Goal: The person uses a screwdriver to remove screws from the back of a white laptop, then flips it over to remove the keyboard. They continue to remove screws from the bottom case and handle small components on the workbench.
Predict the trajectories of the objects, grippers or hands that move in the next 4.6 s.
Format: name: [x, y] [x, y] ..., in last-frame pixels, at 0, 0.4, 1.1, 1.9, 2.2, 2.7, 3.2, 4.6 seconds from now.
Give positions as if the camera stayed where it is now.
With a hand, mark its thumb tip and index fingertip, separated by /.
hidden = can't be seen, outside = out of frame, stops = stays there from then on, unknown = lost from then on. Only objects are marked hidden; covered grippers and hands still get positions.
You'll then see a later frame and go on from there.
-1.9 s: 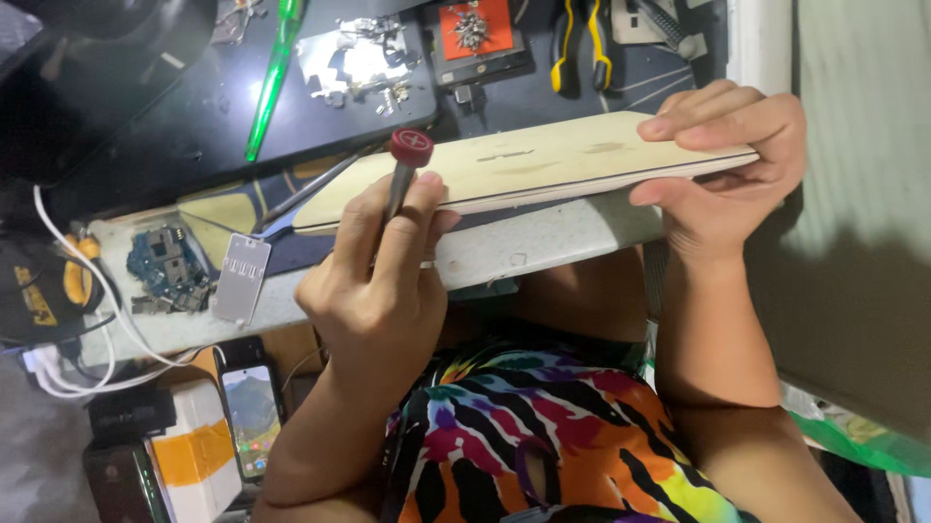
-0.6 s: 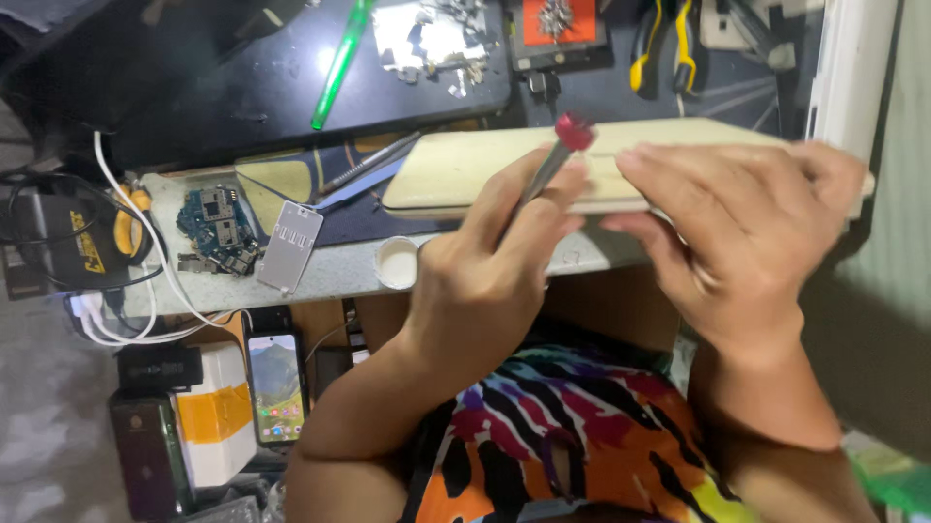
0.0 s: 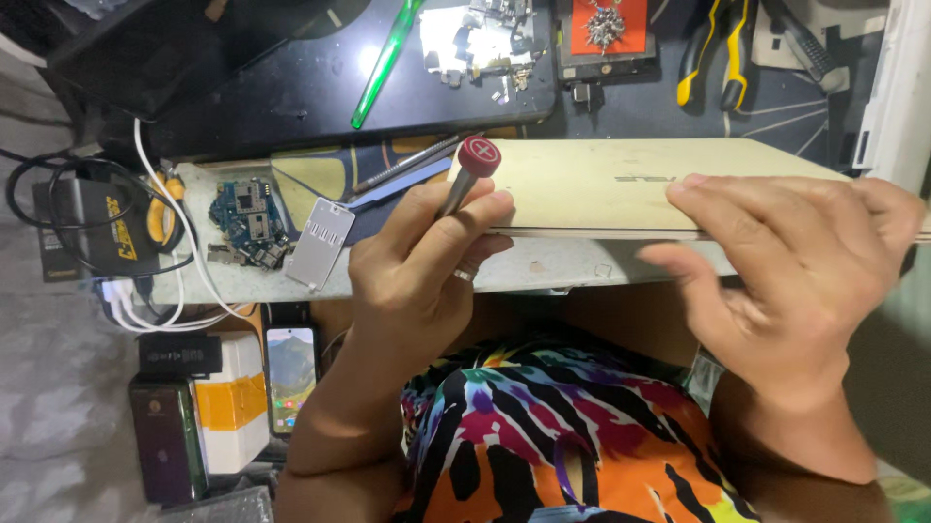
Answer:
white laptop: [676, 186] [679, 191] [684, 216] [689, 224] [649, 212] [647, 263] [612, 243] [623, 255]
red-capped precision screwdriver: [458, 192] [443, 169] [461, 157] [568, 199] [537, 254] [502, 318] [501, 324] [313, 215]
left hand: [482, 224]/[502, 192] [505, 237]/[486, 184] [518, 250]/[489, 206] [619, 317]/[612, 288] [586, 300]/[575, 273] [520, 364]/[509, 318] [489, 335]/[494, 321] [337, 220]/[286, 203]
right hand: [662, 237]/[673, 191] [630, 228]/[647, 189] [826, 157]/[835, 123] [895, 261]/[852, 225] [821, 277]/[788, 244] [799, 244]/[784, 216] [731, 218]/[742, 204] [533, 257]/[523, 214]

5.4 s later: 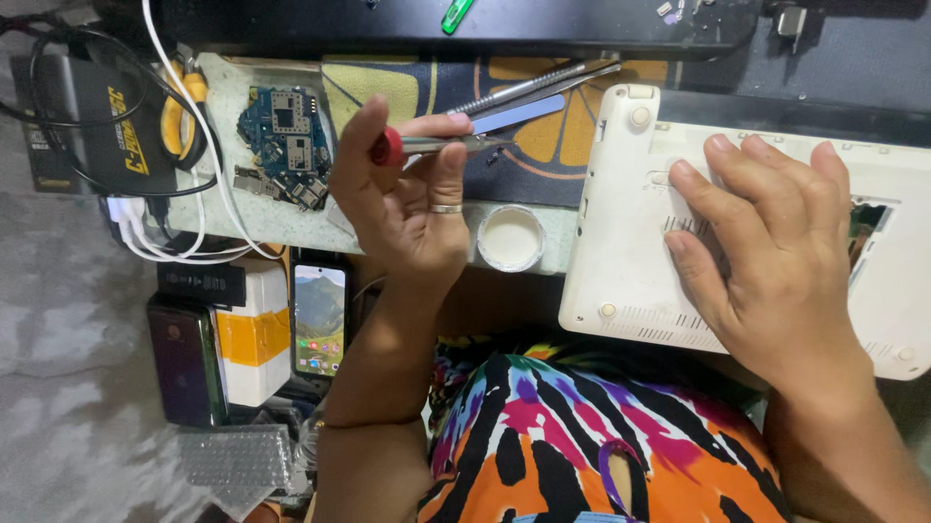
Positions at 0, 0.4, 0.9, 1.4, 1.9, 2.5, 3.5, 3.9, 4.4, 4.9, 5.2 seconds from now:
red-capped precision screwdriver: [433, 144] [562, 182] [641, 190] [727, 223] [791, 230] [799, 233] [577, 14] [587, 14] [649, 37] hidden hidden
left hand: [456, 153]/[378, 111] [557, 192]/[446, 139] [631, 204]/[551, 145] [706, 233]/[693, 193] [772, 249]/[834, 208] [782, 248]/[870, 202] [617, 52]/outside [623, 45]/outside [655, 62]/outside [688, 79]/[706, 12] [683, 71]/[710, 6]
right hand: [674, 236]/[682, 177] [705, 232]/[723, 194] [729, 223]/[750, 198] [735, 215]/[760, 197] [735, 217]/[755, 202] [733, 216]/[749, 201] [650, 240]/[688, 171] [646, 239]/[687, 170] [650, 238]/[691, 167] stops

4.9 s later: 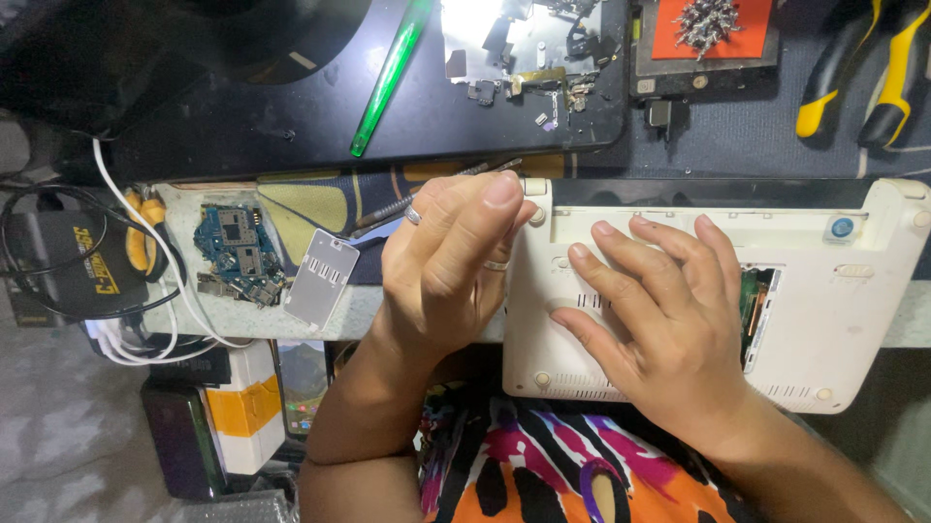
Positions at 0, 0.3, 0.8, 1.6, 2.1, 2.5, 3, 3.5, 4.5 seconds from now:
left hand: [535, 206]/[497, 189] [530, 199]/[499, 183] [545, 202]/[513, 177] [550, 219]/[544, 192] [519, 203]/[527, 176] [531, 208]/[527, 177] [524, 207]/[530, 178] [544, 212]/[542, 172] [543, 204]/[540, 168]

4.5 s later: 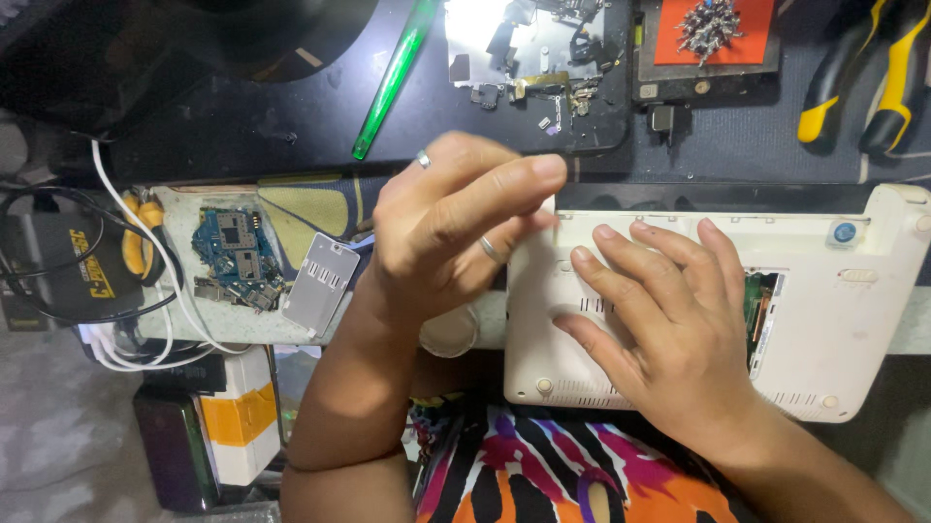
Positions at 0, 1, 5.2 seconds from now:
left hand: [547, 206]/[546, 169] [527, 201]/[543, 171] unknown
right hand: [566, 320]/[583, 259] [565, 321]/[577, 260] [575, 316]/[610, 316]

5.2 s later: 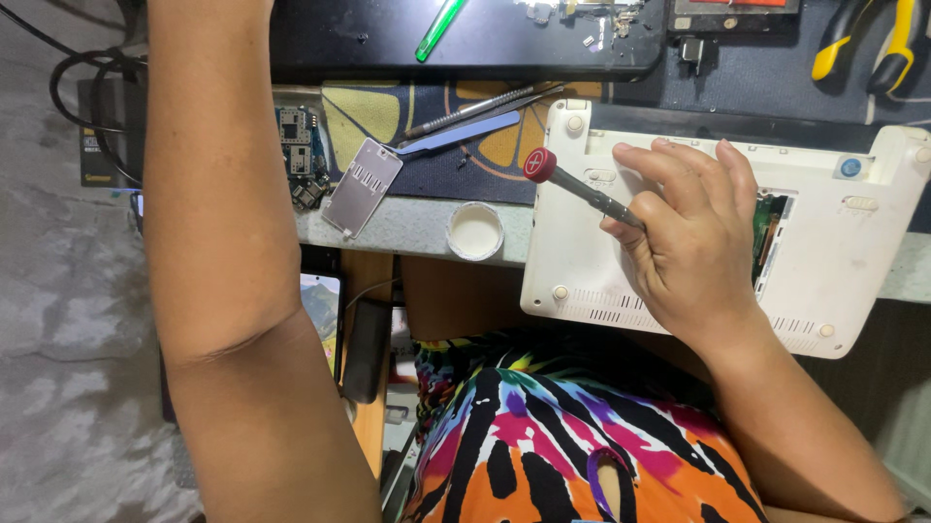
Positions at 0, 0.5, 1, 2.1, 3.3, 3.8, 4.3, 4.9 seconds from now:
red-capped precision screwdriver: [589, 196] [589, 196] [583, 204] [338, 193] [433, 116] [458, 129] [560, 190] [566, 192]
right hand: [603, 222]/[637, 224] [603, 222]/[636, 226] [602, 228]/[630, 227] [573, 247]/[595, 174] [571, 238]/[591, 167] [575, 242]/[592, 178] [603, 226]/[616, 212] [647, 212]/[662, 210]

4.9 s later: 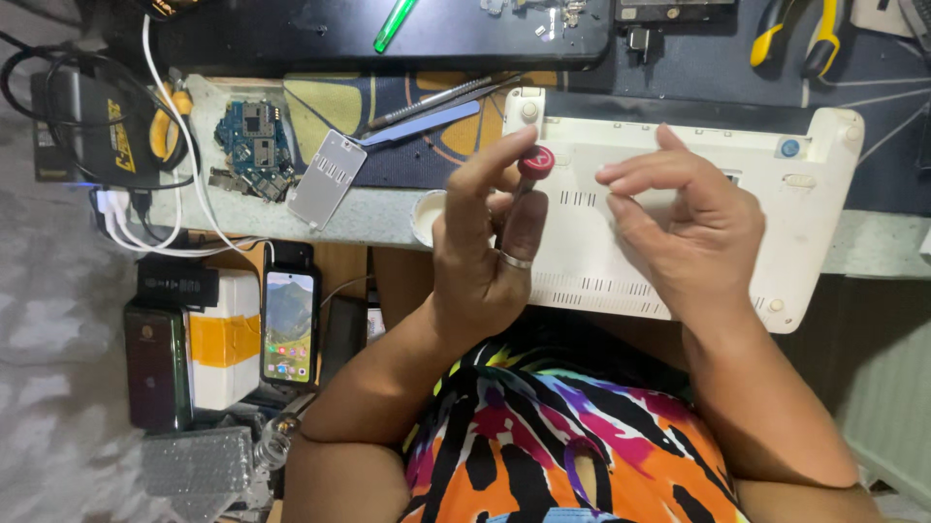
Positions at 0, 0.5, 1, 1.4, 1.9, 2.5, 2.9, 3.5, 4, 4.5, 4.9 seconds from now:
red-capped precision screwdriver: [524, 186] [586, 220] [612, 245] [648, 237] outside hidden hidden hidden hidden outside hidden
left hand: [537, 198]/[516, 138] [575, 229]/[541, 166] [614, 257]/[597, 225] [657, 257]/[655, 203] outside outside outside outside outside outside outside
right hand: [610, 202]/[622, 200] [634, 238]/[666, 216] [634, 247]/[689, 216] [664, 244]/[734, 217] [921, 200]/outside outside outside outside outside outside outside

